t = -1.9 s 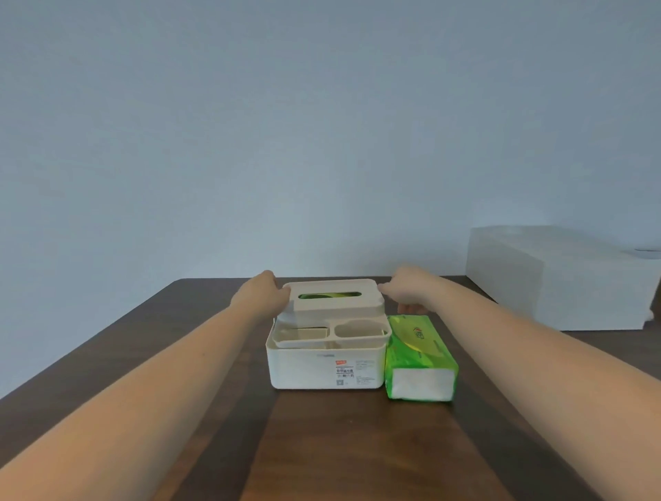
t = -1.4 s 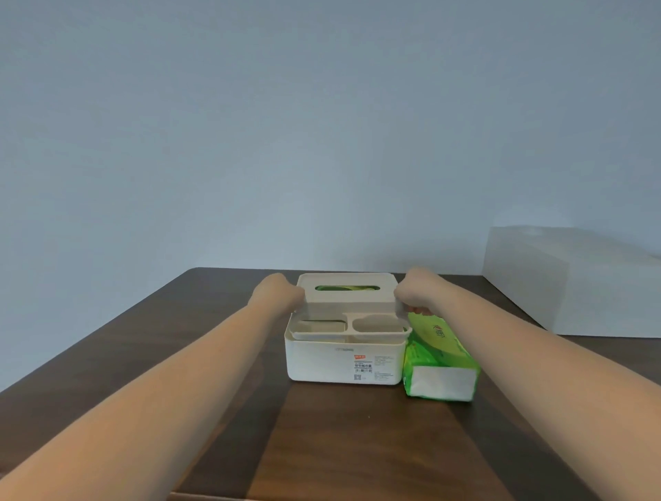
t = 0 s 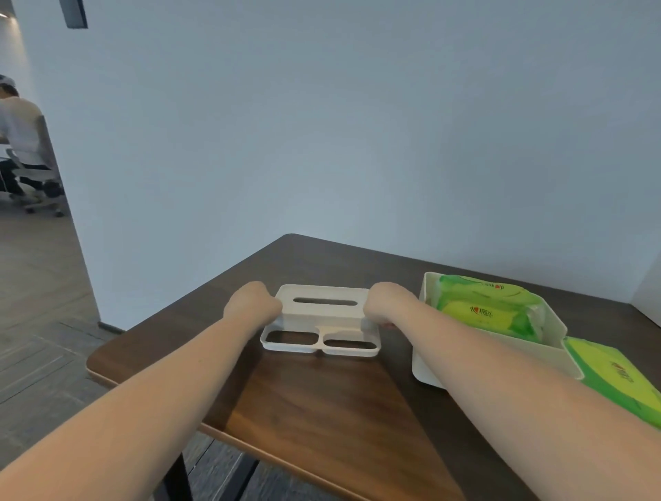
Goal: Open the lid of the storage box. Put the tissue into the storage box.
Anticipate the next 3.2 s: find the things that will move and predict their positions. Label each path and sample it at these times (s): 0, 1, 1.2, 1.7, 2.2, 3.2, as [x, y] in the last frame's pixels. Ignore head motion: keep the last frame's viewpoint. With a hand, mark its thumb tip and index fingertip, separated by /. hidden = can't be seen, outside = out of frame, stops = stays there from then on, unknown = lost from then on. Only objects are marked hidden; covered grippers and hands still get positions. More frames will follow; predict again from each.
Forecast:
thin green tissue pack: [487, 308] [487, 308] [487, 308] [485, 307] [493, 260] [403, 275]
thick green tissue pack: [617, 379] [617, 379] [617, 379] [634, 408] [631, 409] [519, 287]
left hand: [261, 307]/[266, 309] [429, 280]/[425, 283] [448, 288]/[443, 272] [453, 298]/[447, 276] [449, 245]/[447, 248] [376, 258]/[375, 259]
right hand: [377, 317]/[379, 319] [539, 293]/[526, 289] [585, 319]/[570, 311] [576, 360]/[590, 347] [565, 379]/[589, 338] [488, 291]/[466, 236]

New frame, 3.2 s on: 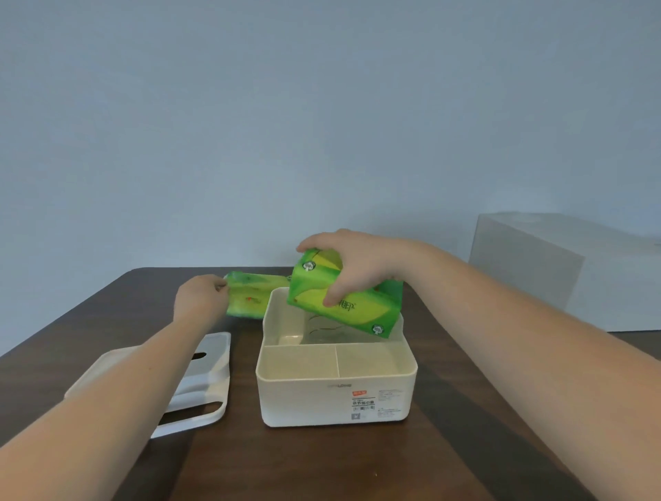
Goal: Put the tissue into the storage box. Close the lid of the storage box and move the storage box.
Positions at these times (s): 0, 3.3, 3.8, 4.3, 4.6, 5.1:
white slotted lid: [160, 382] [343, 328] [335, 330] [333, 325] stops
thick green tissue pack: [346, 293] [335, 309] stops
left hand: [221, 284]/[225, 283] [271, 304]/[271, 312] [257, 317]/[267, 319] [270, 297]/[279, 289] [268, 295]/[279, 285] [265, 300]/[267, 331]
right hand: [324, 301]/[297, 245] [404, 307]/[408, 311] [399, 308]/[398, 312] [399, 300]/[393, 305] [396, 299]/[389, 304] [392, 294]/[401, 325]

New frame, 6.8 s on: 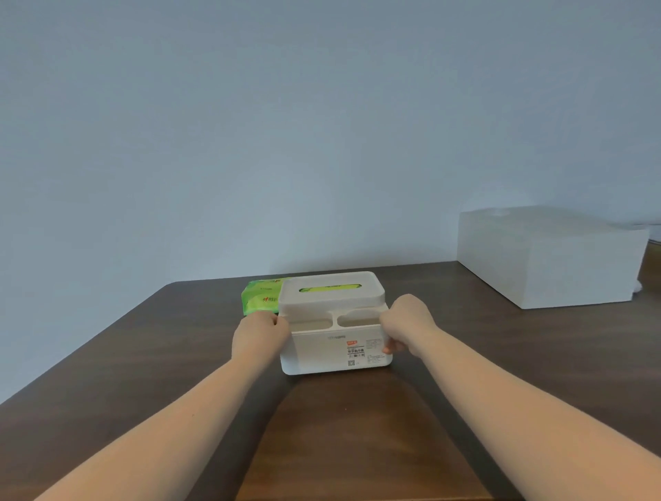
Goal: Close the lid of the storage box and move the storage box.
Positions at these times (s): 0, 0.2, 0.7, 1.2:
white slotted lid: [333, 303] [366, 290] [429, 261] [433, 246]
white storage box: [336, 342] [371, 328] [435, 291] [438, 272]
thick green tissue pack: [330, 289] [363, 276] [425, 250] [430, 238]
left hand: [273, 324]/[273, 339] [313, 310]/[311, 325] [384, 276]/[386, 284] [396, 260]/[398, 267]
right hand: [393, 344]/[392, 336] [423, 329]/[423, 319] [482, 287]/[475, 281] [474, 258]/[470, 261]

